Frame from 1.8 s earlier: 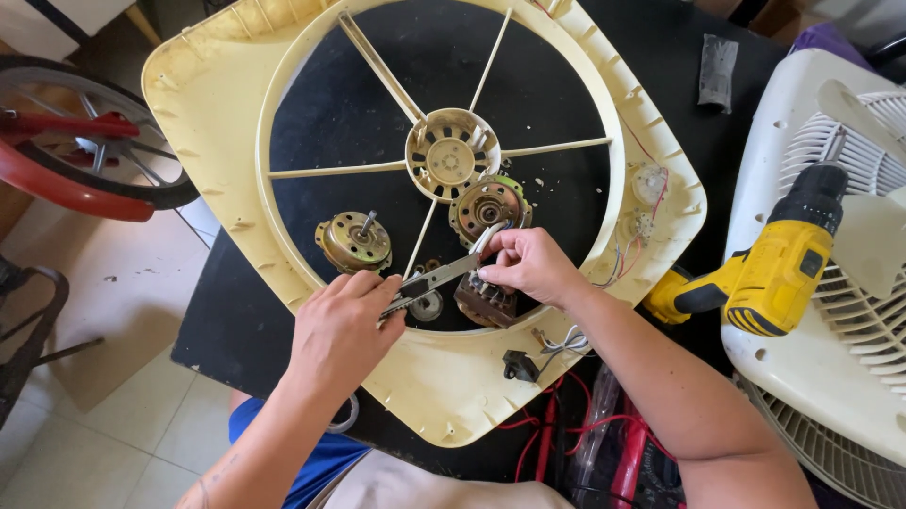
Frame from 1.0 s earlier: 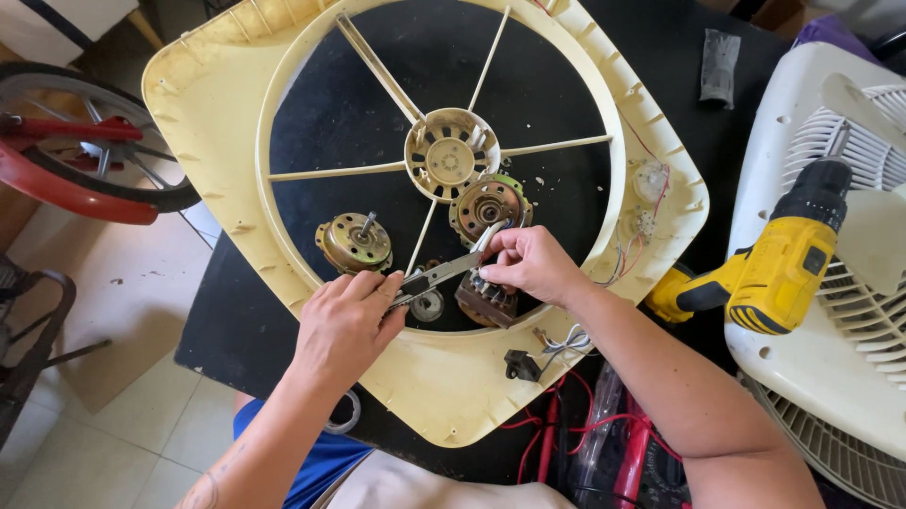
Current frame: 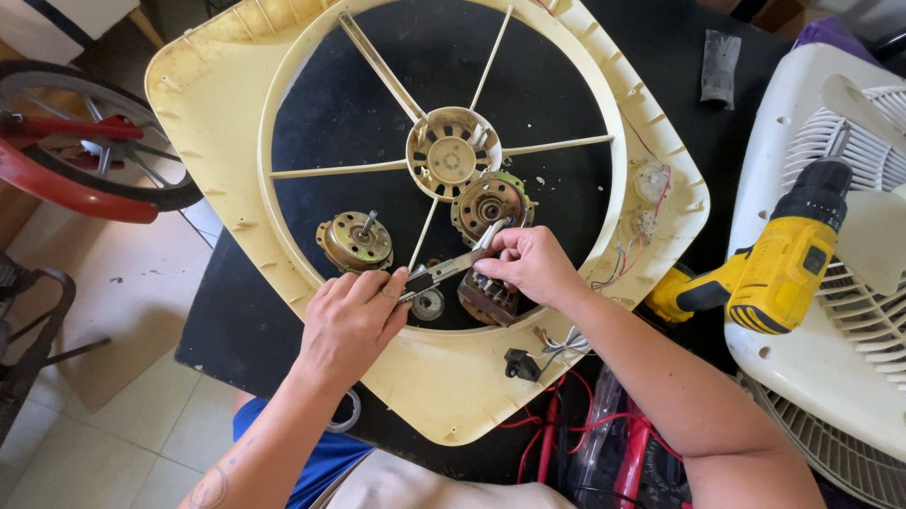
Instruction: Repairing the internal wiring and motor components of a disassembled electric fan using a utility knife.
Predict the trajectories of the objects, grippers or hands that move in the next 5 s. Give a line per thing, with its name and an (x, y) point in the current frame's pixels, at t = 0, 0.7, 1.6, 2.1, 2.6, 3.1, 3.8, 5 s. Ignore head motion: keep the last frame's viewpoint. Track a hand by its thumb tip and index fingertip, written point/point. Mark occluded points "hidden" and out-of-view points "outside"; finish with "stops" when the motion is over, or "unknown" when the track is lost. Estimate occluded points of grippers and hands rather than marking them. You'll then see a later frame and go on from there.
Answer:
silver and black utility knife: (422, 281) (421, 281) (418, 265) (325, 193) (377, 277) (391, 283) (408, 278) (413, 267)
left hand: (409, 302)/(402, 277) (408, 300)/(403, 277) (398, 278)/(401, 254) (327, 236)/(314, 198) (371, 303)/(364, 269) (386, 303)/(379, 276) (405, 296)/(403, 268) (402, 279)/(404, 253)
right hand: (478, 270)/(479, 262) (478, 268)/(477, 259) (471, 269)/(483, 263) (473, 267)/(483, 264) (479, 252)/(485, 262) (490, 251)/(483, 263) (476, 271)/(473, 259) (478, 265)/(471, 258)

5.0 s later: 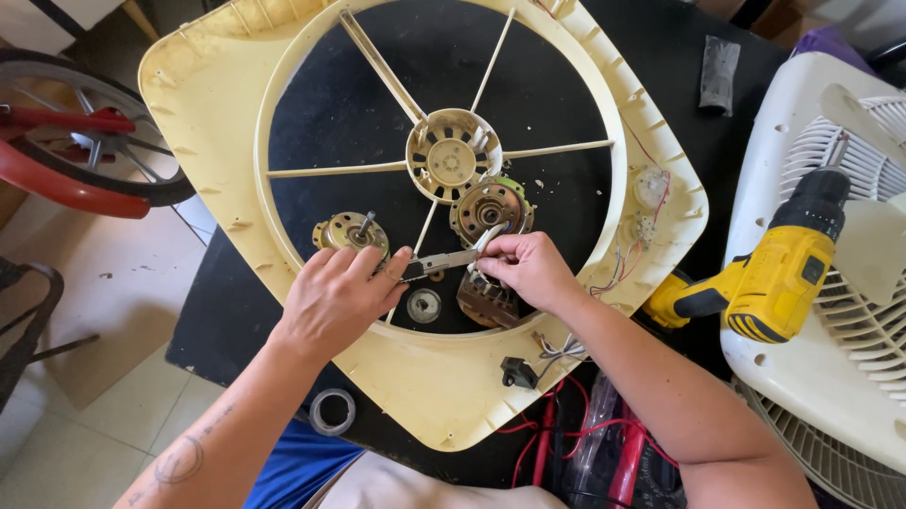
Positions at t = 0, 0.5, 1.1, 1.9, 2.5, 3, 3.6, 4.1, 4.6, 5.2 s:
silver and black utility knife: (413, 269) (414, 268) (262, 280) (267, 318) (250, 344) stops
left hand: (402, 281)/(405, 254) (404, 281)/(406, 253) (270, 301)/(244, 273) (288, 330)/(256, 318) (367, 322)/(347, 297) (462, 271)/(461, 257) (480, 251)/(484, 249) (485, 260)/(489, 247) (472, 257)/(484, 249) (477, 254)/(484, 247)
right hand: (478, 267)/(471, 261) (478, 265)/(471, 260) (472, 253)/(491, 252) (480, 247)/(501, 252) (488, 247)/(493, 254) (480, 248)/(493, 249) (488, 244)/(498, 241) (491, 249)/(495, 246) (486, 249)/(493, 250) (492, 249)/(486, 252)

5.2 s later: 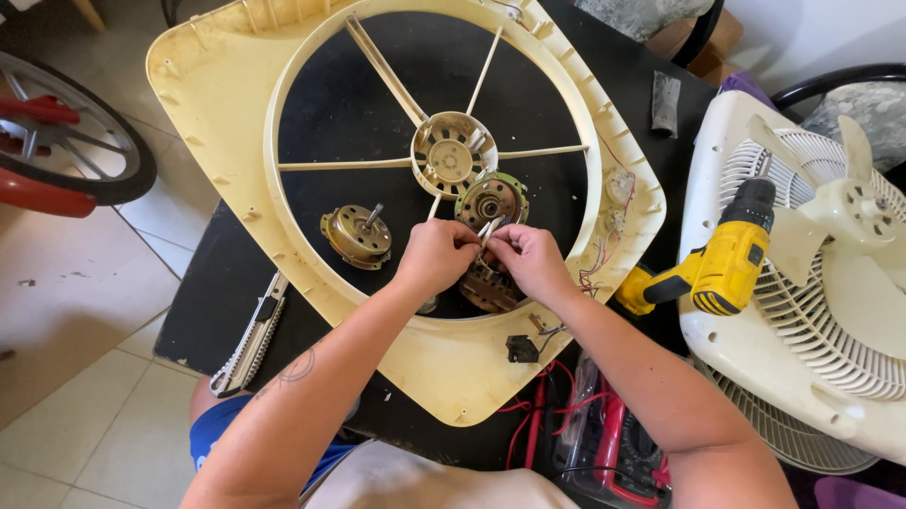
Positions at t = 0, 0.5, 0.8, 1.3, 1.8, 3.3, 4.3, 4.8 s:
left hand: (474, 247)/(479, 242) (475, 248)/(479, 244) (475, 252)/(481, 247) (473, 252)/(481, 246) (472, 251)/(481, 247) (517, 301)/(516, 279) (447, 260)/(452, 255) (455, 260)/(460, 256)
right hand: (488, 243)/(482, 246) (486, 247)/(487, 247) (489, 247)/(494, 250) (493, 247)/(493, 249) (494, 246)/(493, 237) (516, 279)/(478, 275) (498, 247)/(504, 244) (486, 242)/(489, 245)

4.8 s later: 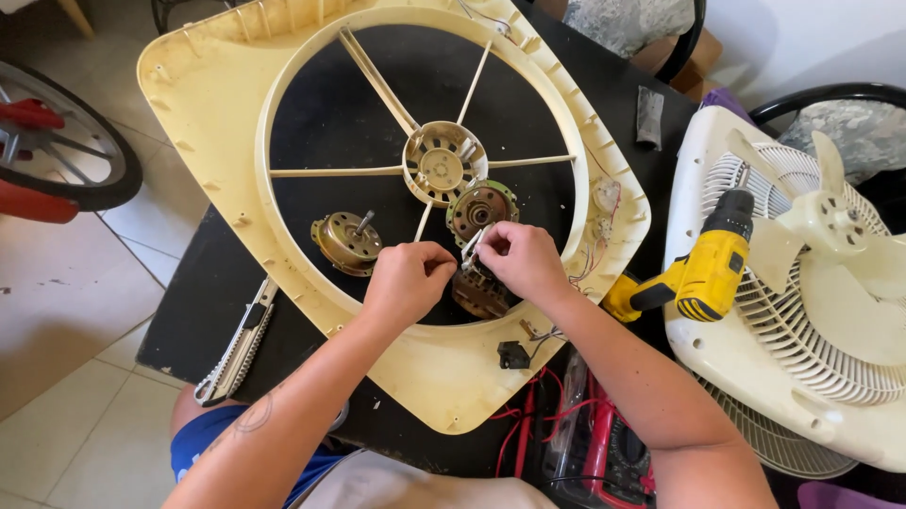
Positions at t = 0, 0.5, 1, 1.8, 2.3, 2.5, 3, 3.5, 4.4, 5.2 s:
left hand: (448, 268)/(453, 263) (462, 251)/(470, 248) (475, 248)/(466, 249) (469, 246)/(462, 244) (465, 247)/(465, 245) stops

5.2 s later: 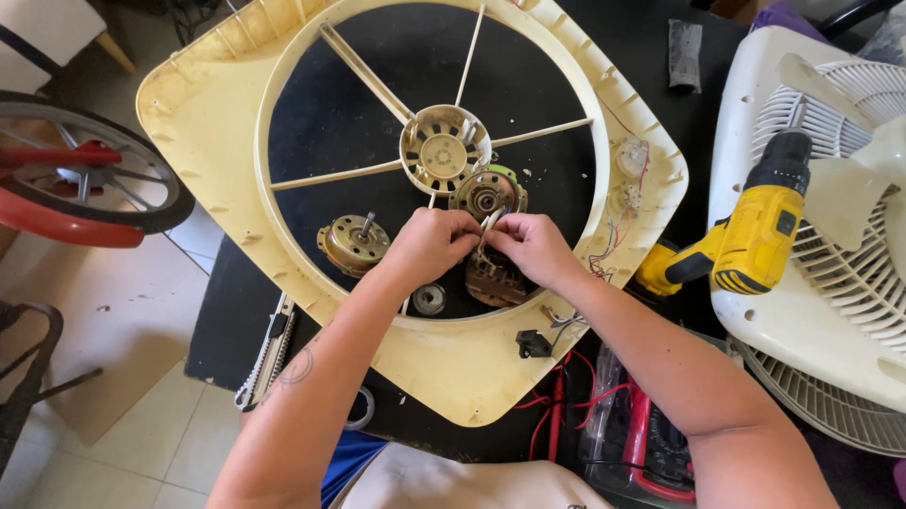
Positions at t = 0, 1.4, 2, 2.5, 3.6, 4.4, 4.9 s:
silver and black utility knife: (268, 351) (264, 357) (265, 350) (277, 346) (326, 362) (434, 280) (432, 282)
left hand: (473, 238)/(480, 234) (261, 380)/(259, 374) (286, 372)/(247, 353) (298, 361)/(265, 345) (324, 383)/(315, 360) (427, 300)/(415, 294) (424, 303)/(419, 283)

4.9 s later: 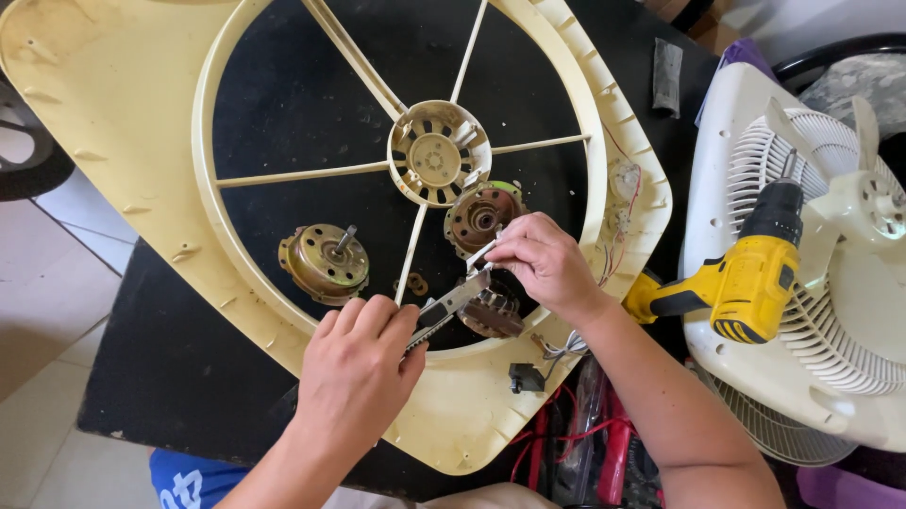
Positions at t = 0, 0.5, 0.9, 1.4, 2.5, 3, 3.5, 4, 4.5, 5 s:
silver and black utility knife: (429, 317) (429, 315) (430, 314) (430, 311) (424, 298) (437, 290) (438, 284) (436, 278) (437, 272) (392, 287)
left hand: (417, 339)/(412, 316) (408, 334)/(412, 313) (407, 327)/(413, 311) (415, 331)/(416, 305) (407, 315)/(412, 291) (422, 308)/(423, 286) (421, 301)/(423, 276) (419, 294)/(424, 267) (420, 288)/(427, 260) (370, 324)/(366, 278)
right hand: (491, 261)/(488, 256) (491, 258)/(492, 249) (491, 256)/(490, 246) (489, 255)/(489, 250) (490, 293)/(483, 286) (492, 309)/(490, 292) (489, 313)/(490, 295) (489, 317)/(488, 298) (488, 317)/(488, 298) (487, 296)/(489, 282)

